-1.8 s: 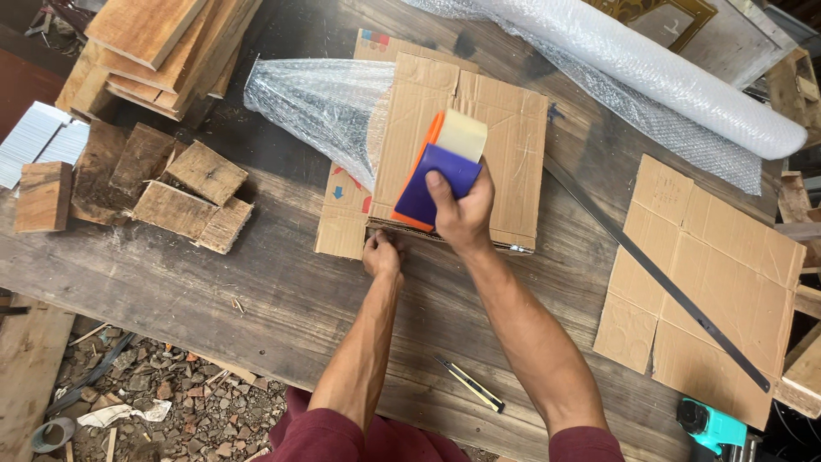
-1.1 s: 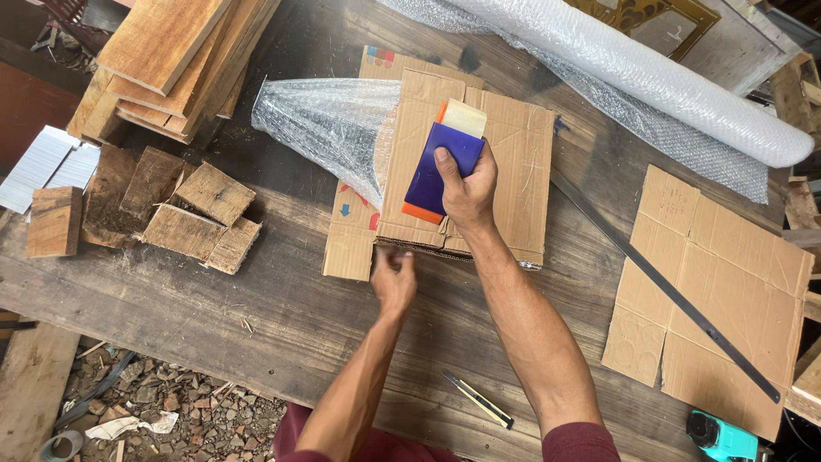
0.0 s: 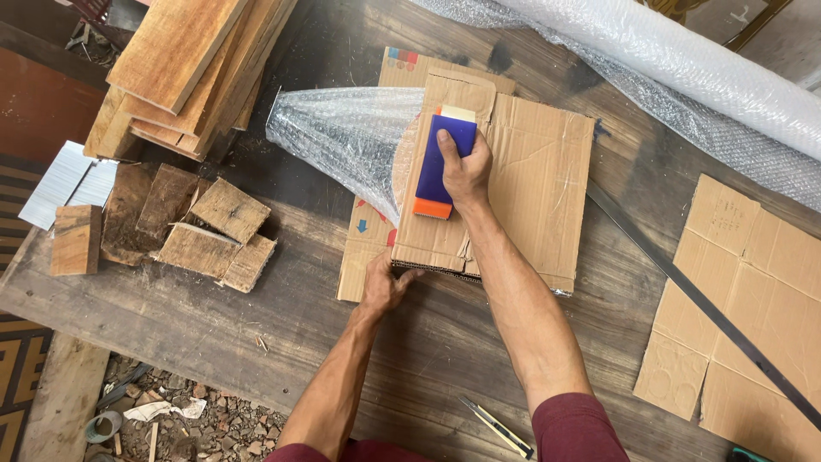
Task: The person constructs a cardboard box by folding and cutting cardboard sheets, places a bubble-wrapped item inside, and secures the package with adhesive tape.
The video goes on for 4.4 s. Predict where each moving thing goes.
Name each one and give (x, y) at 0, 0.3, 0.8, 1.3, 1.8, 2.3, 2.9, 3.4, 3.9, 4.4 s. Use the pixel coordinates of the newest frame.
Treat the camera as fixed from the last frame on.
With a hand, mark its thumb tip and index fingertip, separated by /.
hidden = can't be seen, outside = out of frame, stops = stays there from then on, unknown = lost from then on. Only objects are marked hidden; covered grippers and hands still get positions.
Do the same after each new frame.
blue and orange tape dispenser: (445, 162) (447, 160) (448, 162) (447, 161) (450, 164) (447, 174) (428, 251) (431, 248) (466, 128) (454, 106)
cardboard box with bubble-wrapped item: (493, 180) (495, 177) (495, 180) (499, 184) (499, 184) (494, 194) (481, 265) stops
left hand: (425, 272)/(412, 260) (417, 271)/(412, 269) (416, 254)/(409, 266) (442, 287)/(432, 229) (437, 288)/(432, 234) (412, 248)/(402, 257) (407, 320)/(391, 262) (421, 329)/(405, 233) (419, 331)/(399, 231) (436, 287)/(412, 239)
right hand: (440, 128)/(449, 140) (442, 126)/(452, 139) (444, 127)/(453, 141) (436, 127)/(450, 140) (421, 182)/(450, 158) (421, 188)/(448, 169) (394, 269)/(429, 234) (394, 240)/(420, 230) (439, 120)/(464, 113) (426, 103)/(452, 98)

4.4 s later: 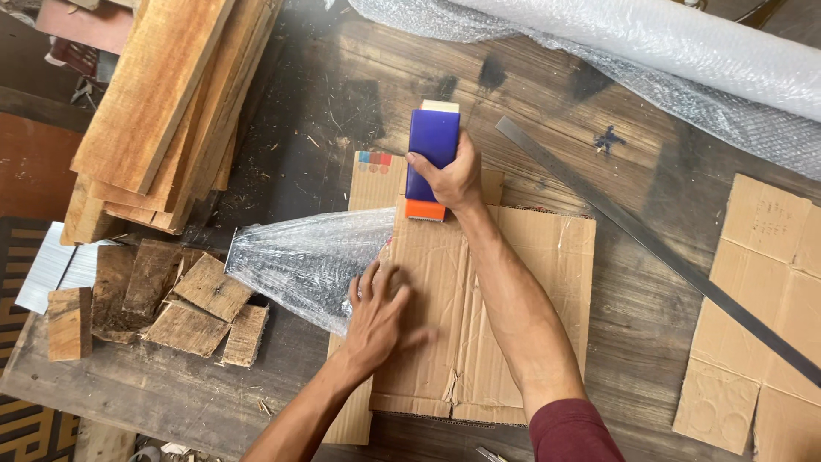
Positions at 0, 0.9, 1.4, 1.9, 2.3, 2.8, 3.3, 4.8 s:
blue and orange tape dispenser: (432, 160) (435, 129) (420, 137) (409, 145) (466, 141) (644, 310) (624, 352) (624, 352)
cardboard box with bubble-wrapped item: (485, 305) (485, 305) (485, 305) (485, 305) (485, 305) (484, 314) (487, 320) (476, 214)
left hand: (438, 342)/(410, 287) (465, 273)/(427, 225) (420, 209)/(411, 204) (417, 204)/(411, 208) (427, 211)/(403, 178) (420, 200)/(398, 181) (394, 260)/(361, 231) (352, 415)/(298, 359)
right hand: (405, 152)/(434, 141) (406, 119)/(437, 107) (390, 174)/(427, 148) (372, 179)/(412, 179) (425, 173)/(465, 176) (609, 310)/(642, 289) (502, 375)/(565, 335) (475, 290)/(517, 246)

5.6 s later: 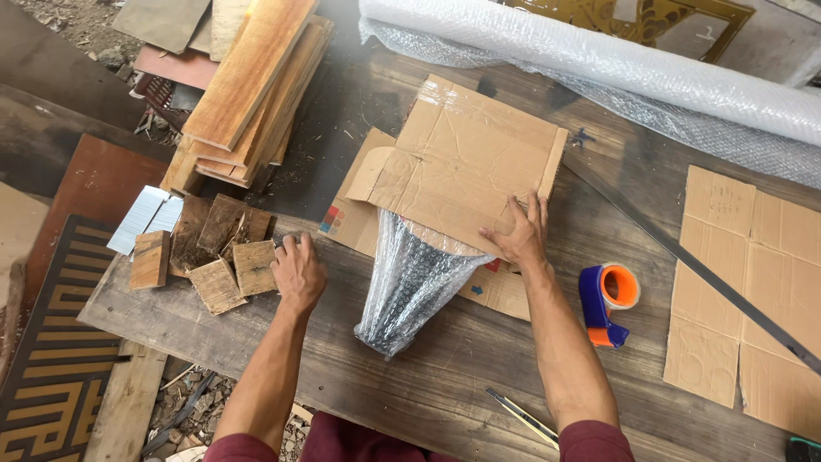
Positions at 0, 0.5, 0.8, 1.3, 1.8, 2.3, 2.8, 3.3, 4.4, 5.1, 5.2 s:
cardboard box with bubble-wrapped item: (470, 167) (469, 162) (470, 164) (472, 159) (473, 158) (472, 159) (474, 160) (460, 167) (431, 154) stops
small narrow wood block: (287, 254) (298, 267) stops
left hand: (317, 265)/(304, 243) (349, 221)/(323, 203) (349, 215)/(348, 207) (394, 183)/(360, 184) (394, 182)/(386, 188) (375, 189)/(375, 192) (391, 179)/(375, 184) (388, 213)/(381, 222) (452, 239)/(458, 261) (398, 243)/(412, 207) (395, 232)/(412, 208)
right hand: (479, 234)/(510, 198) (480, 233)/(509, 201) (484, 236)/(510, 202) (485, 237)/(511, 202) (485, 236)/(511, 202) (485, 237)/(511, 202) (484, 237)/(511, 202) (496, 216)/(545, 191) (445, 244)/(440, 226) (445, 255)/(441, 234) (447, 255)/(441, 234)

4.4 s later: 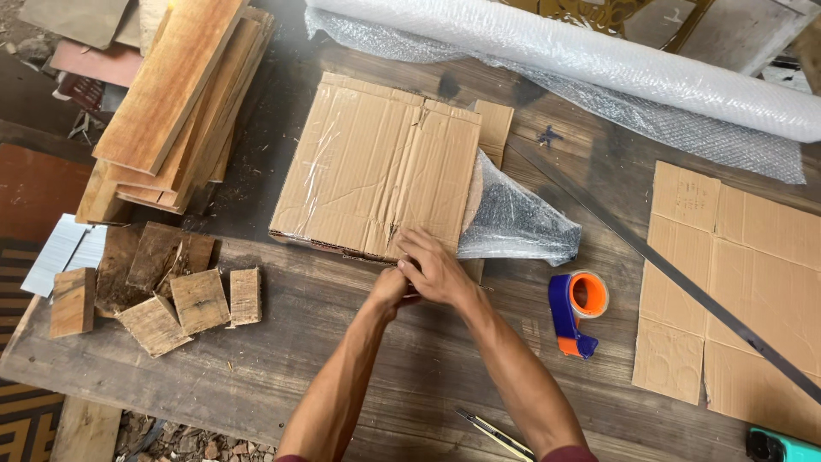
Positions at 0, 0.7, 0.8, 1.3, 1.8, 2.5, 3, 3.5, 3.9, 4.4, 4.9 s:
left hand: (412, 256)/(420, 276) (355, 263)/(365, 225) (350, 252)/(366, 226) (387, 264)/(399, 228) (395, 264)/(401, 225) (398, 269)/(397, 221) (399, 264)/(403, 228) (399, 261)/(403, 227) (397, 264)/(408, 236) (396, 261)/(408, 233) (403, 266)/(405, 232)
right hand: (401, 267)/(397, 246) (405, 274)/(399, 252) (406, 274)/(398, 254) (413, 270)/(395, 252) (411, 262)/(395, 244) (412, 258)/(398, 248) (413, 260)/(398, 249) (399, 271)/(400, 247) (401, 287)/(402, 252) (395, 303)/(401, 259) (492, 285)/(523, 263)

